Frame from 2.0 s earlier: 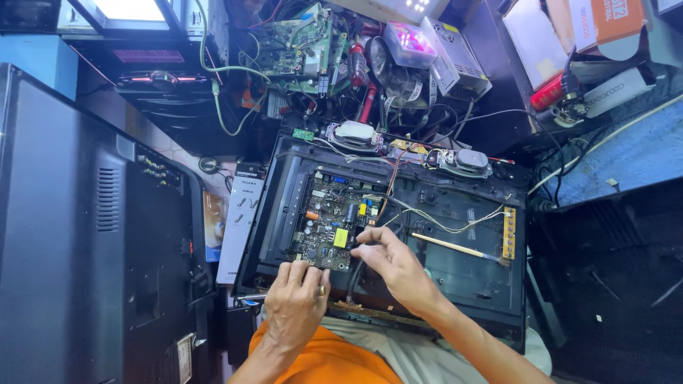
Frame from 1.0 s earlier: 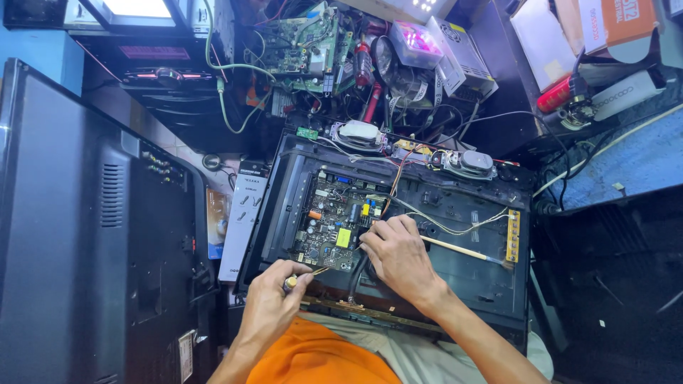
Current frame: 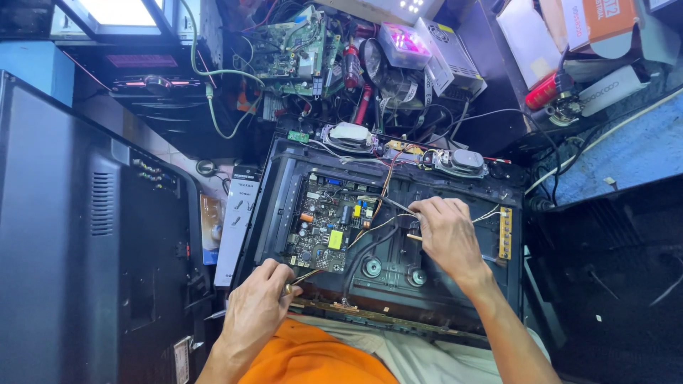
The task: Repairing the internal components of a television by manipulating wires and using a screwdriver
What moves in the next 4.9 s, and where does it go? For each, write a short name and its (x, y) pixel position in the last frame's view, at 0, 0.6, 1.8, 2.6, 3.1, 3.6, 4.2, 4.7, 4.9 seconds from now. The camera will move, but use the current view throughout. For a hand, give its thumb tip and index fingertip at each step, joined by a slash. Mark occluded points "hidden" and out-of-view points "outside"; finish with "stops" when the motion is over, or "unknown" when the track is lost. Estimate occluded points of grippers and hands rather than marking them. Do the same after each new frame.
purple-handled screwdriver with gold cap: (286, 289) (275, 284) (272, 284) (267, 285) (266, 285) (266, 287) (265, 279) (251, 305) (250, 306)
left hand: (301, 290)/(288, 282) (285, 284)/(277, 283) (281, 286)/(275, 285) (281, 287)/(272, 288) (281, 285)/(273, 290) (285, 287)/(275, 292) (283, 276)/(275, 264) (326, 285)/(328, 269) (323, 283)/(327, 268)
right hand: (419, 215)/(410, 211) (451, 193)/(439, 190) (394, 224)/(392, 220) (374, 238)/(371, 239) (415, 181)/(410, 161) (387, 181)/(384, 162) (375, 221)/(377, 211) (338, 274)/(342, 270) (340, 273)/(344, 274)

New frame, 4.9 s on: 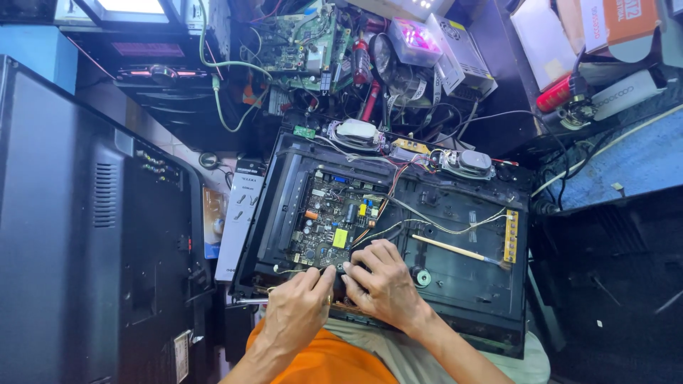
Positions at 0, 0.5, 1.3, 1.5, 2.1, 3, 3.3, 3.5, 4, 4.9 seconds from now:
purple-handled screwdriver with gold cap: (254, 302) (264, 302) (311, 283) (324, 281) (340, 263) (353, 255) (355, 259) (359, 262) (347, 275) (402, 264)
left hand: (327, 281)/(332, 265) (332, 287)/(339, 265) (385, 281)/(384, 277) (387, 288)/(399, 271) (394, 263)/(401, 259) (410, 261)/(411, 265) (411, 265)/(419, 265) (429, 265)/(427, 266) (421, 274)/(415, 274) (423, 253)/(422, 252)
right hand: (345, 271)/(349, 273) (372, 264)/(367, 256) (460, 290)/(458, 277) (450, 294)/(450, 285) (447, 288)/(446, 283) (452, 285)/(448, 281) (461, 284)/(454, 273) (460, 279)/(457, 269) (442, 282)/(446, 284) (408, 276)/(414, 241)

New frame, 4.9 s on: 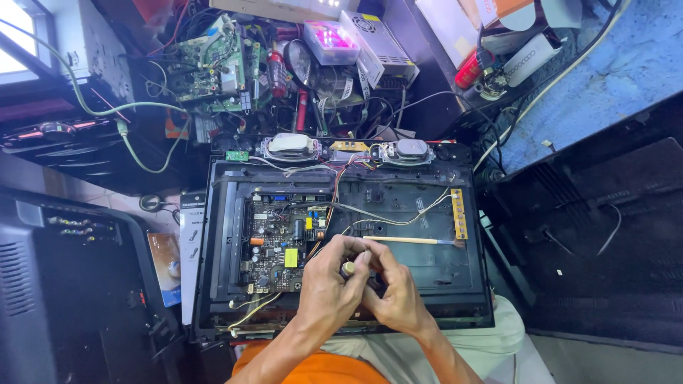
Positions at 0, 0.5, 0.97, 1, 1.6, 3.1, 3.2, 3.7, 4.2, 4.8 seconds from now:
purple-handled screwdriver with gold cap: (349, 270) (331, 248) (321, 254) (319, 253) (303, 250) stops
left hand: (364, 255)/(364, 254) (351, 241)/(348, 244) (291, 230)/(292, 228) (286, 232)/(286, 231) (282, 293)/(286, 285) (298, 289)/(295, 284) (298, 288)/(293, 286) (299, 291)/(294, 285) (300, 289)/(293, 288) (295, 290)/(290, 281)
right hand: (358, 280)/(357, 243) (330, 282)/(327, 268) (335, 270)/(326, 268) (334, 269)/(327, 266) (307, 274)/(321, 260) (307, 277)/(319, 259) (307, 277)/(321, 258) (306, 278)/(319, 260) (306, 278)/(321, 260) (302, 267)/(318, 258)

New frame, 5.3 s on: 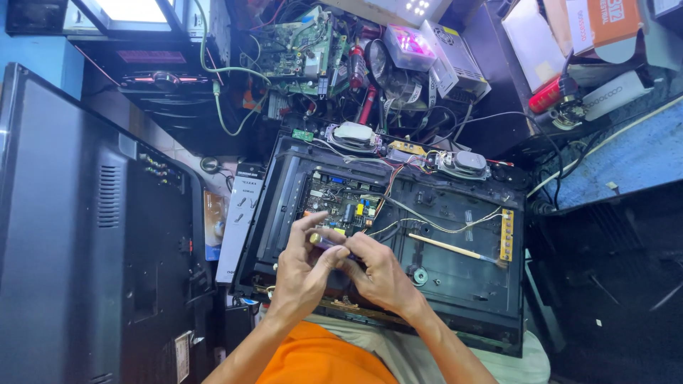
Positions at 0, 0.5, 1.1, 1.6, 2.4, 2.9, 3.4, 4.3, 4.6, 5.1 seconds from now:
purple-handled screwdriver with gold cap: (330, 246) (310, 261) (324, 259) (334, 263) (339, 265) (343, 268) (344, 272) (335, 267) (336, 268) hidden
left hand: (341, 249)/(327, 214) (327, 265)/(312, 240) (340, 265)/(329, 240) (346, 268)/(343, 245) (352, 269)/(352, 238) (349, 272)/(355, 241) (349, 276)/(363, 252) (342, 275)/(341, 252) (345, 275)/(343, 250) (358, 278)/(362, 247)
right hand: (337, 257)/(341, 259) (337, 269)/(342, 264) (340, 267)/(343, 265) (343, 266)/(344, 269) (347, 268)/(346, 264) (350, 269)/(346, 265) (348, 268)/(345, 270) (342, 268)/(341, 266) (342, 268)/(343, 265) (355, 268)/(348, 265)

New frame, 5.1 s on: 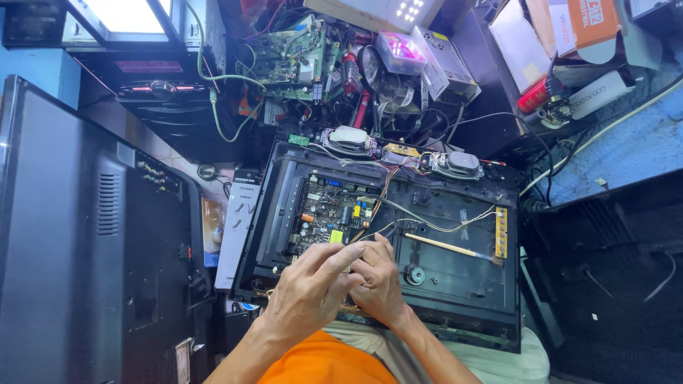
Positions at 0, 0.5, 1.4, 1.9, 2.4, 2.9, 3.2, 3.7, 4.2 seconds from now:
left hand: (356, 276)/(360, 245) (349, 271)/(362, 249) (363, 279)/(372, 259) (338, 275)/(360, 256) (345, 283)/(373, 263) (341, 277)/(371, 256) (356, 275)/(366, 257) (347, 271)/(356, 250) (343, 272)/(354, 248)

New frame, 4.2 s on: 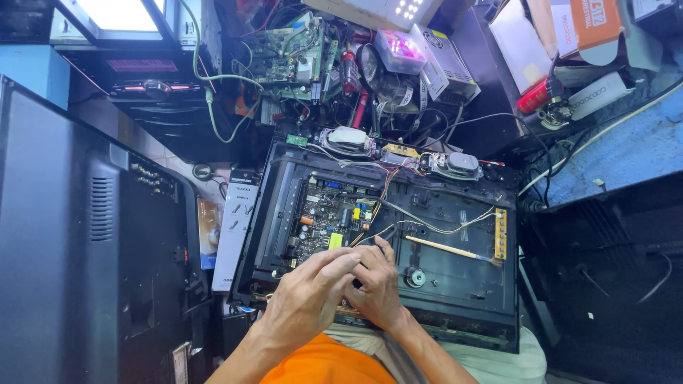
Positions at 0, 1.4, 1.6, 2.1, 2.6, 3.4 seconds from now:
left hand: (345, 277)/(356, 254) (347, 273)/(370, 253) (349, 273)/(365, 251) (353, 275)/(367, 256) (349, 275)/(369, 258) (341, 274)/(373, 264)

